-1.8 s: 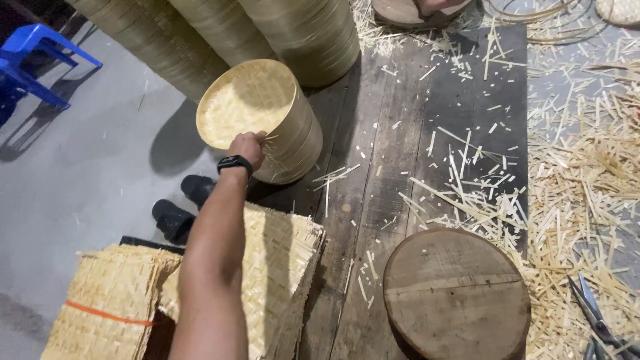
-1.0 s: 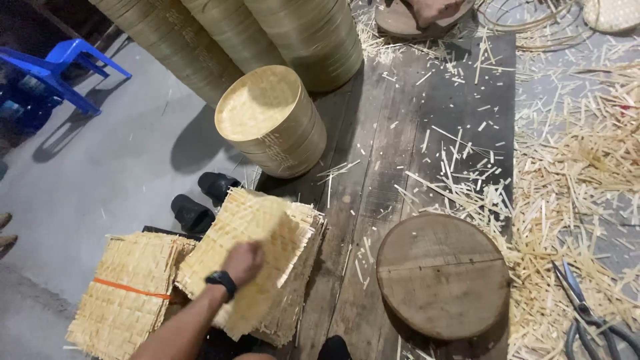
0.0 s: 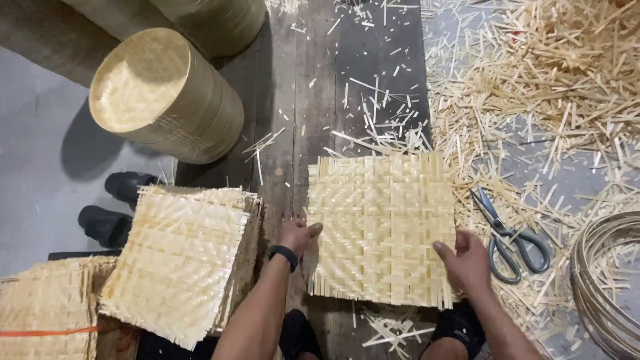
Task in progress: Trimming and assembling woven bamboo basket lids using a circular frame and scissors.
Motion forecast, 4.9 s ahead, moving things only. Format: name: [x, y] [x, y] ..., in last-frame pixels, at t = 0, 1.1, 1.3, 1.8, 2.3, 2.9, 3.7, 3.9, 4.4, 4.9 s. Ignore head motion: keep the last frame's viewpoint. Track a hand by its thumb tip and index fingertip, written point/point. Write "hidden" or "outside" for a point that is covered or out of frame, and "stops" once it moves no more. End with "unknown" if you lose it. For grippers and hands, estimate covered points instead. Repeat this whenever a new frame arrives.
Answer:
thin bamboo hoop: hidden hidden hidden hidden outside [609, 290] [428, 309] [458, 252] [402, 227] [387, 198]
left hand: [320, 225]/[309, 227] [318, 224]/[309, 221] [317, 225]/[306, 218] [386, 288]/[378, 227] [386, 285]/[377, 228] [425, 214]/[411, 180] [394, 177]/[409, 239] [372, 179]/[394, 205] [302, 164]/[308, 182] [310, 193]/[309, 182]
right hand: [436, 241]/[453, 230] [374, 252]/[376, 221] [376, 252]/[379, 221] [539, 262]/[557, 243] outside outside [409, 229]/[450, 227] [487, 165]/[506, 137] [490, 188]/[477, 166] [455, 197]/[462, 181]

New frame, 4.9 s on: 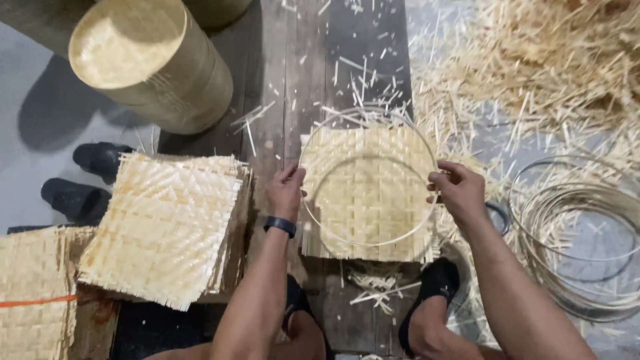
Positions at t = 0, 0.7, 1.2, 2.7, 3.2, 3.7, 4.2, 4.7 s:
woven bamboo mat: [368, 194] [368, 194] [368, 194] [363, 205] [361, 207] [353, 221] [354, 199] [359, 205]
thin bamboo hoop: [369, 177] [359, 198] [364, 198] [362, 212] [361, 212] [352, 225] [354, 202] [359, 204]
left hand: [295, 169]/[294, 159] [303, 195]/[296, 183] [307, 195]/[304, 192] [358, 146]/[351, 152] [350, 152]/[345, 158] [314, 159]/[312, 168] [278, 183]/[277, 188] [288, 185]/[305, 185]
right hand: [430, 177]/[435, 164] [414, 198]/[421, 193] [419, 197]/[425, 195] [385, 145]/[390, 143] [397, 159]/[402, 159] [403, 171]/[406, 173] [472, 213]/[477, 214] [429, 195]/[415, 200]

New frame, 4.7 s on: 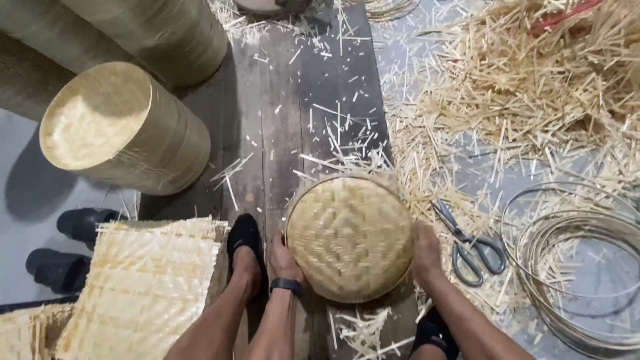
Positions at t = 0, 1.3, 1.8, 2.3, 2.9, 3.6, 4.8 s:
woven bamboo mat: [350, 238] [366, 260] [367, 265] [370, 263] [369, 282] [364, 254] [369, 259]
thin bamboo hoop: [350, 237] hidden hidden hidden hidden [364, 254] [369, 258]
round wooden mold: hidden [365, 253] [366, 262] [368, 260] [370, 277] [364, 252] [370, 256]
large metal scissors: [462, 238] [462, 238] [462, 238] [462, 238] [462, 238] [457, 246] [416, 222]
left hand: [275, 225]/[294, 220] [314, 231]/[309, 234] [320, 237]/[313, 242] [323, 241]/[309, 252] [326, 255]/[312, 256] [331, 237]/[299, 228] [403, 261]/[349, 226]
right hand: [423, 220]/[410, 224] [346, 286]/[352, 259] [343, 298]/[343, 272] [351, 299]/[349, 273] [356, 303]/[358, 290] [463, 281]/[468, 270] [426, 235]/[442, 224]

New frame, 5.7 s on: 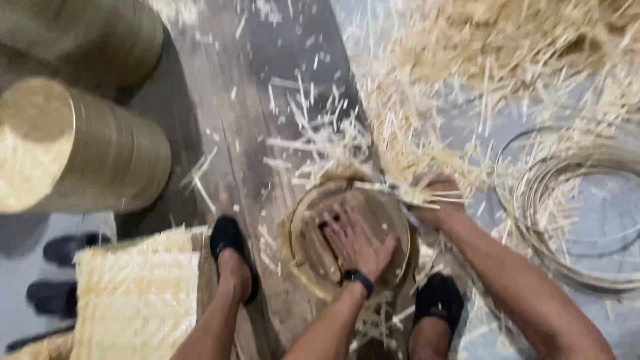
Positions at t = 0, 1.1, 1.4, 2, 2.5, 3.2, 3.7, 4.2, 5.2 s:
woven bamboo mat: [350, 240] [348, 243] [349, 239] [350, 239] [355, 245] [349, 243] [350, 243] [351, 252] [346, 254]
thin bamboo hoop: [350, 241] [350, 243] [350, 239] [351, 240] [355, 246] [349, 244] [350, 244] [351, 252] [346, 254]
round wooden mold: [352, 241] [350, 243] [350, 239] [350, 240] [355, 246] [348, 243] [350, 244] [351, 252] [346, 254]
large metal scissors: [402, 193] [420, 199] [412, 197] [416, 193] [402, 195] [417, 203] [416, 198] [404, 203] [473, 237]
left hand: [396, 240]/[345, 206] [396, 234]/[347, 217] [398, 240]/[351, 215] [395, 278]/[364, 228] [379, 292]/[371, 241] [386, 252]/[344, 212] [384, 273]/[358, 219] [372, 285]/[370, 230] [363, 290]/[375, 248]
right hand: [419, 212]/[423, 203] [435, 211]/[447, 204] [421, 193]/[431, 195] [429, 206]/[440, 196] [412, 205]/[426, 201] [428, 214]/[437, 203] [425, 208]/[435, 200] [405, 212]/[426, 194] [459, 238]/[472, 240]

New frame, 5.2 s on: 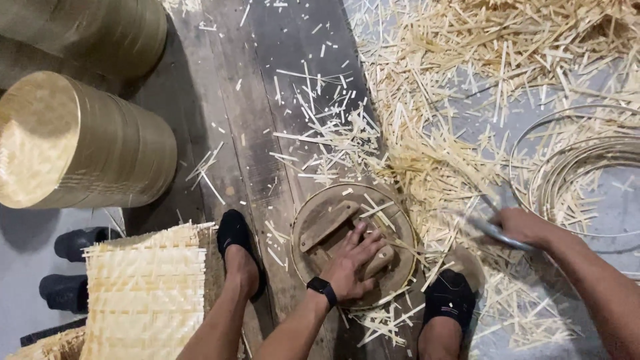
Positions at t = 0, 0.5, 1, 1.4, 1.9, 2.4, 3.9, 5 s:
woven bamboo mat: [354, 246] [355, 247] [364, 242] [359, 241] [354, 241] [360, 238] [339, 202] [342, 207]
thin bamboo hoop: [354, 246] [355, 247] [362, 242] [358, 241] [354, 241] [360, 238] [344, 202] [342, 207]
round wooden mold: [354, 246] [355, 248] [365, 245] [360, 243] [353, 242] [361, 237] [382, 214] [347, 224]
large metal scissors: [490, 230] [476, 169] [458, 171] stops
left hand: [371, 283]/[384, 241] [368, 229]/[374, 216] [393, 191]/[384, 190] [383, 180]/[372, 184] [306, 200]/[302, 197] [303, 245]/[303, 249] [324, 241]/[308, 209] [279, 217]/[281, 217]
right hand: [475, 230]/[489, 232] [466, 182]/[492, 189] [412, 239]/[419, 239] [409, 245]/[418, 241] [454, 201]/[472, 185] [416, 260]/[424, 250] [430, 195]/[405, 189] [412, 263]/[419, 269]

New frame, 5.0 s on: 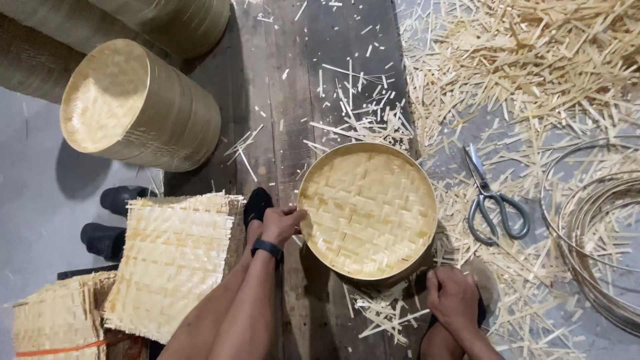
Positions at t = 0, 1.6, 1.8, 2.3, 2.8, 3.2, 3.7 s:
woven bamboo mat: [367, 211] [86, 89] [98, 91] [93, 98] stops
thin bamboo hoop: [367, 211] [86, 89] [98, 91] [93, 98] stops
woven bamboo mat: [168, 270] [168, 270] [168, 270] [168, 270] [159, 270] [323, 215] [385, 229]
left hand: [304, 213]/[304, 213] [132, 131]/[139, 119] [140, 135]/[142, 121] [181, 182]/[148, 148] [171, 262]/[170, 267] [324, 297]/[335, 272] [325, 228]/[316, 231]

